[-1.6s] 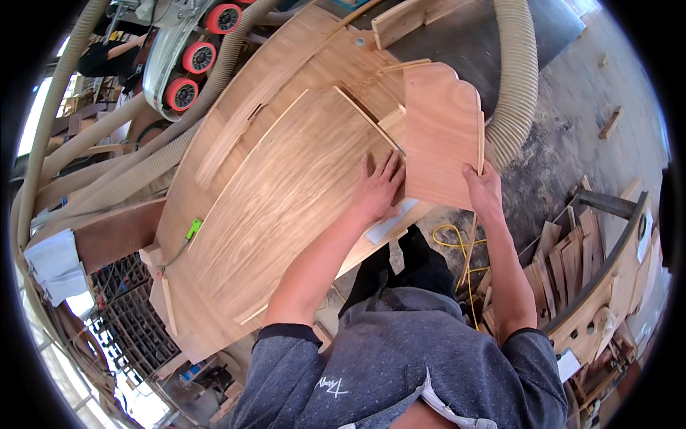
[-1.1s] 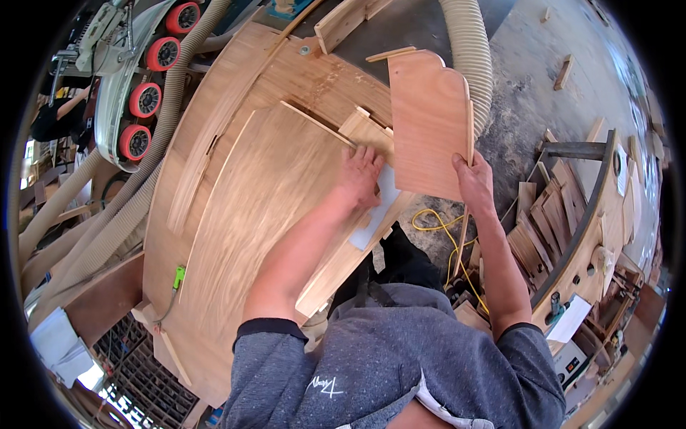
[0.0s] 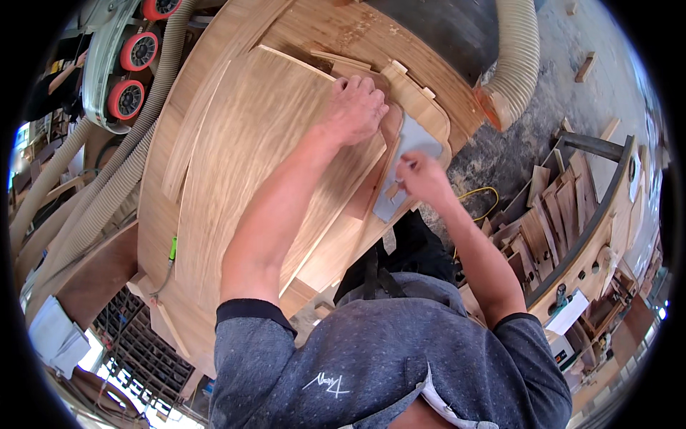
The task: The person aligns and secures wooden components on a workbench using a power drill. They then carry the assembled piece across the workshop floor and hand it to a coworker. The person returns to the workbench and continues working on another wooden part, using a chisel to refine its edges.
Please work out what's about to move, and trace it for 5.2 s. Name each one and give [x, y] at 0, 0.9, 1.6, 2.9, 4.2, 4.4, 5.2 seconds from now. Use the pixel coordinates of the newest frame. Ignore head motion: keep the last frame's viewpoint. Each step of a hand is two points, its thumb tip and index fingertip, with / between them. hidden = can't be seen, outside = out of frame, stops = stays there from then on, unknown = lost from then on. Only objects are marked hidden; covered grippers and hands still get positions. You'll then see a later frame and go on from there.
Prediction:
large curved wood-grain panel: [268, 166] [274, 183] stops
reddish scalloped plywood template: [375, 177] [387, 128] [398, 133] [381, 141] [385, 174] [384, 174] [379, 175]
left hand: [382, 108]/[372, 103] [304, 263]/[298, 263] [288, 263]/[301, 254] [285, 274]/[295, 269] [300, 270]/[304, 274] [325, 257]/[290, 246] [320, 234]/[275, 209]
right hand: [394, 169]/[399, 170] [346, 68]/[355, 66] [370, 71]/[376, 73] [357, 98]/[352, 106] [352, 99]/[351, 104] [352, 98]/[350, 104] [349, 102]/[345, 108]

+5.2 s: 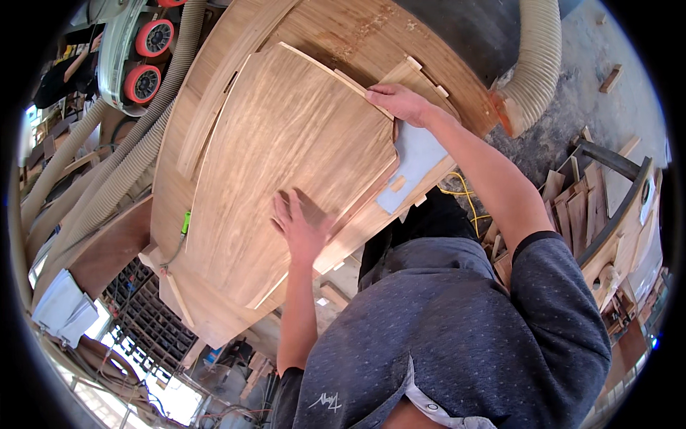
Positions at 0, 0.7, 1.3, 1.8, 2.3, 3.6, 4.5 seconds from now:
large curved wood-grain panel: [284, 166] [291, 171] [294, 170] [293, 170] [298, 178] [305, 174] [307, 177]
reddish scalloped plywood template: [390, 166] [385, 177] [367, 124] [348, 78] [370, 100] [373, 107] [373, 107]
left hand: [330, 217]/[288, 191] [243, 149]/[208, 135] [250, 150]/[213, 133] [250, 150]/[212, 133] [363, 127]/[366, 79] [371, 136]/[362, 99] [373, 136]/[363, 100]
right hand: [365, 94]/[362, 97] [369, 90]/[370, 101] [367, 88]/[369, 93] [362, 90]/[372, 101] [378, 92]/[372, 87] [380, 156]/[375, 150] [380, 156]/[376, 151]

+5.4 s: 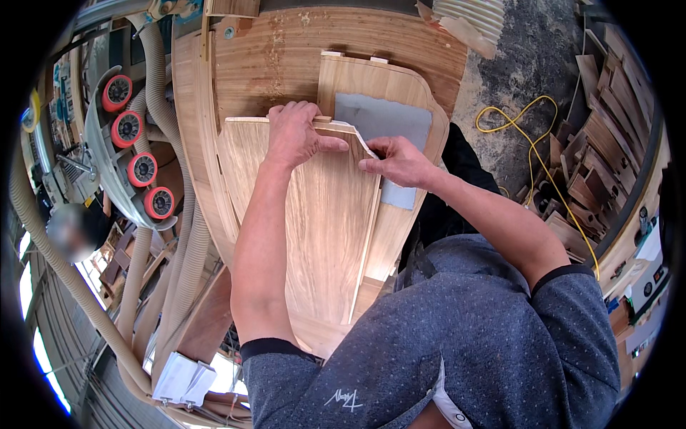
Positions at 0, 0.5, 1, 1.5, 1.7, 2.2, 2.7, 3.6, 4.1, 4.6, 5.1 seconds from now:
large curved wood-grain panel: [305, 220] [306, 220] [306, 220] [307, 220] [307, 220] [309, 218] [285, 216] [304, 268] [295, 274] [290, 283] [290, 295]
right hand: [363, 165]/[360, 158] [363, 166]/[360, 158] [364, 167]/[363, 159] [364, 167]/[362, 157] [365, 167]/[362, 157] [365, 166]/[363, 156] [362, 150]/[367, 141] [362, 143]/[347, 121] [322, 223]/[315, 213] [299, 267]/[296, 255] [308, 256]/[312, 246]

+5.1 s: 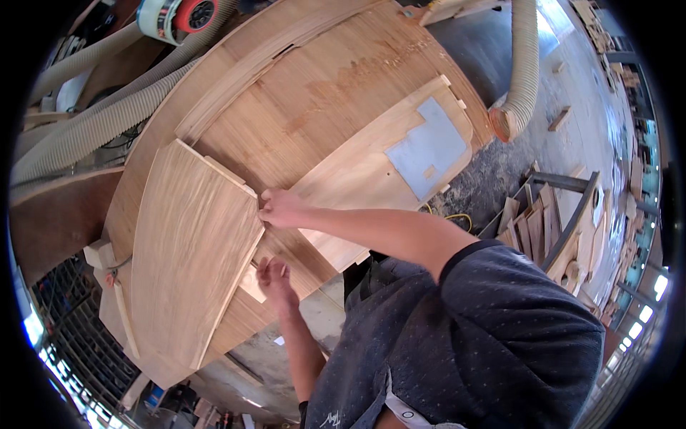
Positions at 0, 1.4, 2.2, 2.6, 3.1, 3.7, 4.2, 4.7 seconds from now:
teal cordless drill: hidden [540, 313] [561, 271] [619, 252] [534, 236] [426, 197] [424, 202] [450, 206]
left hand: [278, 263]/[267, 259] [347, 207]/[317, 199] [372, 218]/[343, 205] [356, 209]/[328, 195] [356, 221]/[320, 202] [362, 222]/[321, 204] [373, 207]/[345, 185] [382, 181]/[376, 165]
right hand: [263, 210]/[270, 206] [527, 294]/[522, 296] [536, 270]/[535, 266] [600, 246]/[603, 232] [503, 216]/[502, 198] [429, 188]/[428, 172] [423, 185]/[414, 163] [421, 184]/[413, 168]

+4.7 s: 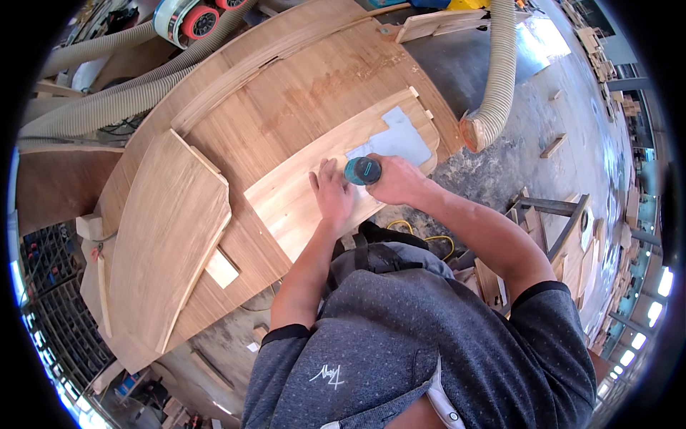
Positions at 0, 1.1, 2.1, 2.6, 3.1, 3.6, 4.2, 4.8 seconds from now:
teal cordless drill: [364, 172] [384, 188] [263, 245] [270, 226] [271, 230] [280, 238] [419, 259] [497, 336]
left hand: [347, 184]/[341, 168] [350, 174]/[346, 168] [296, 218]/[290, 212] [296, 221]/[287, 216] [291, 213]/[278, 211] [295, 210]/[288, 209] [286, 209]/[286, 212] [448, 259]/[446, 263]
right hand: [374, 181]/[369, 167] [392, 188]/[391, 165] [311, 222]/[299, 206] [301, 223]/[297, 210] [296, 232]/[290, 215] [296, 238]/[294, 224] [385, 254]/[386, 220] [467, 324]/[477, 316]

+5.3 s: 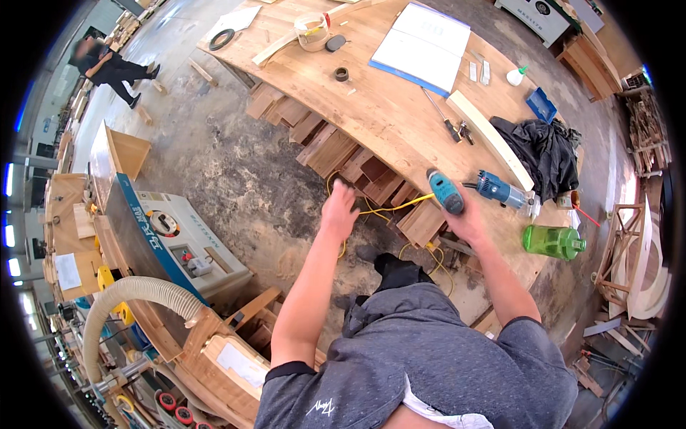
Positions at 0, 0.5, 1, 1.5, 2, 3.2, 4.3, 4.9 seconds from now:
pale wooden board with paper patch: [241, 367] [241, 367] [267, 368] [265, 379] [264, 380] [250, 390] [235, 406] [238, 404]
teal cordless drill: [446, 193] [427, 174] [389, 231] stops
left hand: [335, 183]/[343, 190] [293, 361]/[301, 362] [329, 397]/[333, 392] [331, 397]/[334, 393] [331, 398]/[335, 394] [312, 421]/[318, 414] outside outside
right hand: [444, 207]/[451, 180] [449, 168]/[442, 150] [310, 257]/[300, 242] [262, 350]/[269, 343] [262, 339]/[268, 337] [236, 369]/[239, 359] [277, 412]/[269, 410] [269, 399]/[264, 386]

